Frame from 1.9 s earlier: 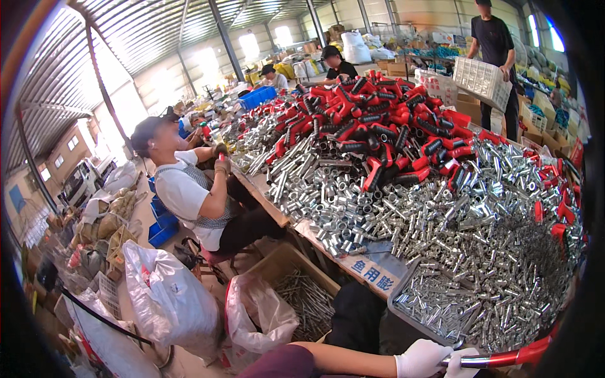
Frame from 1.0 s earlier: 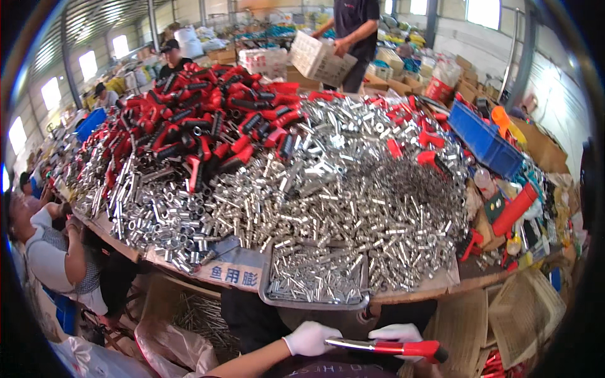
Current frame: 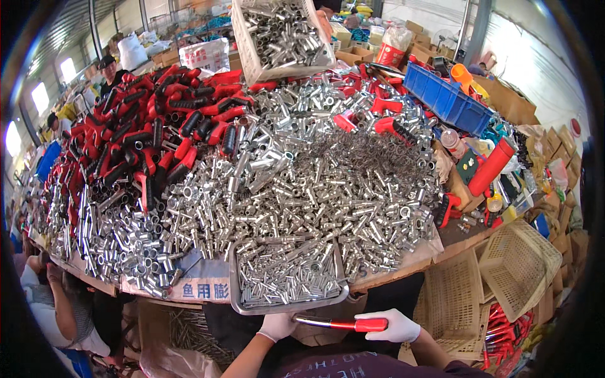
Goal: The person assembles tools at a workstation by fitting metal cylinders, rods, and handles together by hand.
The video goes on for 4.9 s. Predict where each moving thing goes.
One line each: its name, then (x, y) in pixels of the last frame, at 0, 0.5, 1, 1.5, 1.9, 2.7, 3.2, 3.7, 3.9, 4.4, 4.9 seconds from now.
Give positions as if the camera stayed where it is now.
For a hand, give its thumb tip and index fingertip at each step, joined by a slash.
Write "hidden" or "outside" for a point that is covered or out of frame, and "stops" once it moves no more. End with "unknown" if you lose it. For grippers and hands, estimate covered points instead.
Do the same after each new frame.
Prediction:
red-handled metal spray gun: (342, 325) (370, 300) (378, 168) (382, 172) stops
left hand: (295, 320)/(302, 309) (271, 328)/(280, 315) (272, 141)/(249, 128) (254, 122)/(229, 121) (249, 136)/(222, 128) (250, 135)/(220, 124) (250, 134)/(218, 123) (249, 135)/(218, 124) (248, 135)/(217, 125) (251, 133)/(222, 125) (249, 135)/(216, 126)
right hand: (367, 338)/(358, 319) (419, 308)/(399, 287) (399, 206)/(383, 201) (402, 210)/(388, 208) (401, 210)/(389, 212) (402, 211)/(390, 216) stops

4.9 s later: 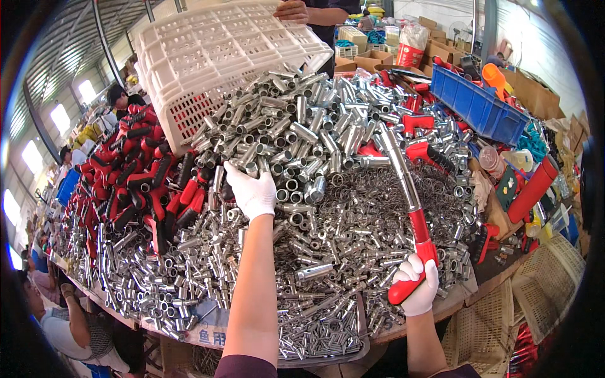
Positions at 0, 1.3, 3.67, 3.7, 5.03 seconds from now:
red-handled metal spray gun: (416, 213) (416, 213) (407, 215) (407, 214) (409, 333)
left hand: (261, 172)/(223, 164) (261, 171)/(223, 164) (258, 210)/(259, 205) (257, 212)/(258, 208) (255, 195)/(254, 193)
right hand: (435, 259)/(422, 268) (434, 260)/(422, 268) (431, 256)/(418, 262) (430, 255)/(416, 258) (443, 367)/(433, 366)

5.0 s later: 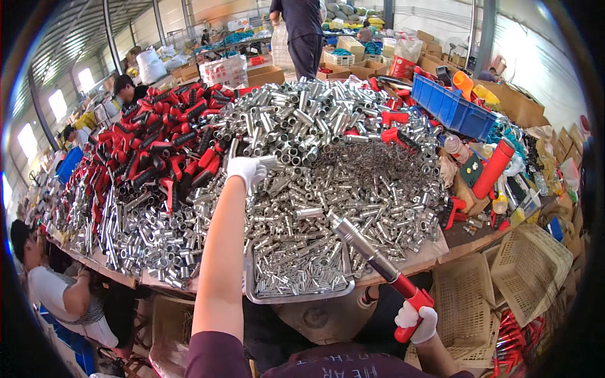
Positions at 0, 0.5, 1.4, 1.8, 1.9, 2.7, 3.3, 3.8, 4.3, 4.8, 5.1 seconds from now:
red-handled metal spray gun: (392, 276) (381, 314) (312, 313) hidden hidden hidden hidden (408, 297) (458, 313) (444, 305) (444, 305)
beige plastic basket: (460, 302) (460, 302) (460, 302) (460, 302) (460, 302) (460, 302) (460, 302) (460, 302) (460, 302) (451, 316) (434, 324)
left hand: (273, 163)/(271, 162) (304, 272)/(316, 259) (269, 320)/(281, 309) (314, 326)/(311, 321) (333, 325)/(329, 313) (338, 327)/(337, 314) (349, 328)/(347, 317) (374, 339)/(366, 326) (378, 326)/(388, 304) (368, 323)/(376, 309) (379, 312)/(386, 305)
right hand: (425, 309)/(417, 313) (420, 342)/(412, 322) (327, 328)/(330, 318) (312, 324)/(314, 317) (327, 317)/(325, 309) (337, 349)/(331, 347) (333, 316)/(322, 317) (407, 291)/(396, 291) (445, 315)/(448, 314) (413, 327)/(413, 327) (390, 333)/(391, 332)

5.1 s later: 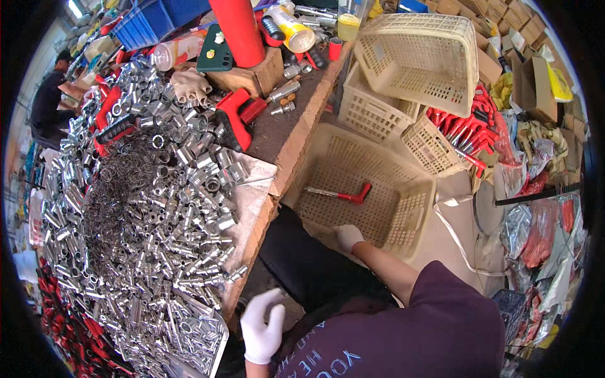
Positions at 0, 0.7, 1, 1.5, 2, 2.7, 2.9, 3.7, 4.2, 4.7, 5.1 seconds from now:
beige plastic basket: (359, 196) (384, 208) (399, 205) (360, 185) (326, 239) stops
left hand: (277, 306)/(275, 292) (274, 252)/(227, 230) (279, 243)/(242, 229) (276, 235)/(230, 214) (92, 329)/(86, 318) (77, 288)/(84, 300) (76, 284)/(82, 297) (74, 275)/(75, 295) unknown
right hand: (334, 238)/(335, 234) (324, 206)/(320, 199) (298, 234)/(293, 230) (316, 207)/(315, 203) (163, 188)/(149, 155) (80, 137)/(90, 131) (92, 128)/(97, 131) (77, 233)/(58, 207) (85, 210)/(75, 172) (90, 189)/(86, 157) (91, 187)/(84, 147)

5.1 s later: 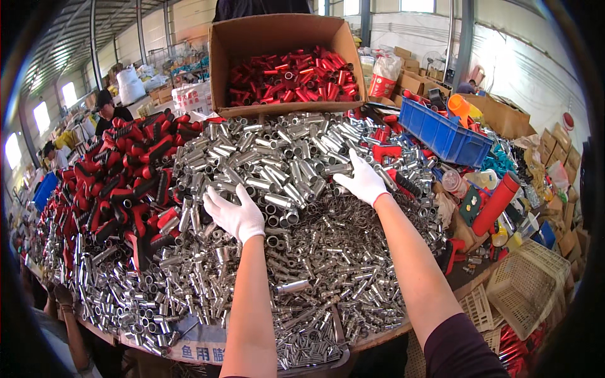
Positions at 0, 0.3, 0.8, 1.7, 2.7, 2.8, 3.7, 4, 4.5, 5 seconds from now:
right hand: (337, 178)/(354, 150) (337, 178)/(360, 146) (336, 178)/(364, 140) unknown

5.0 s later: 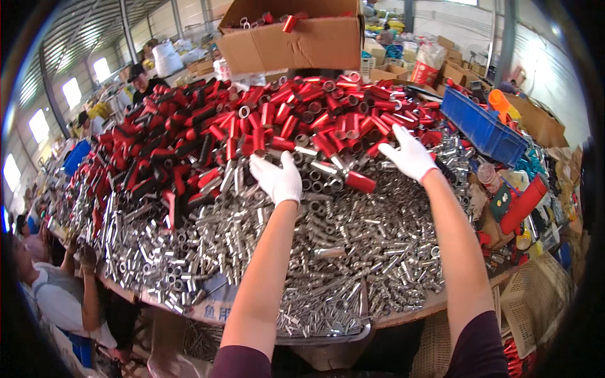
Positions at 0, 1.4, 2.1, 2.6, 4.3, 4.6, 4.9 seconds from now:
thin metal rod: hidden (372, 310) (365, 308) (372, 297) (388, 322) (367, 309) (350, 307)
short metal sleeve: hidden hidden hidden (273, 288) (375, 331) (362, 322) (354, 324)
left hand: (286, 153)/(253, 154) (326, 313)/(322, 286) (218, 220)/(210, 215) (286, 294)/(275, 279) (379, 335)/(381, 329) (378, 322)/(378, 305) (378, 317)/(383, 313)
right hand: (385, 150)/(401, 125) (352, 307)/(352, 306) (355, 306)/(354, 301) (366, 296)/(365, 288) (376, 329)/(357, 316) (349, 341)/(345, 321) (364, 338)/(353, 333)

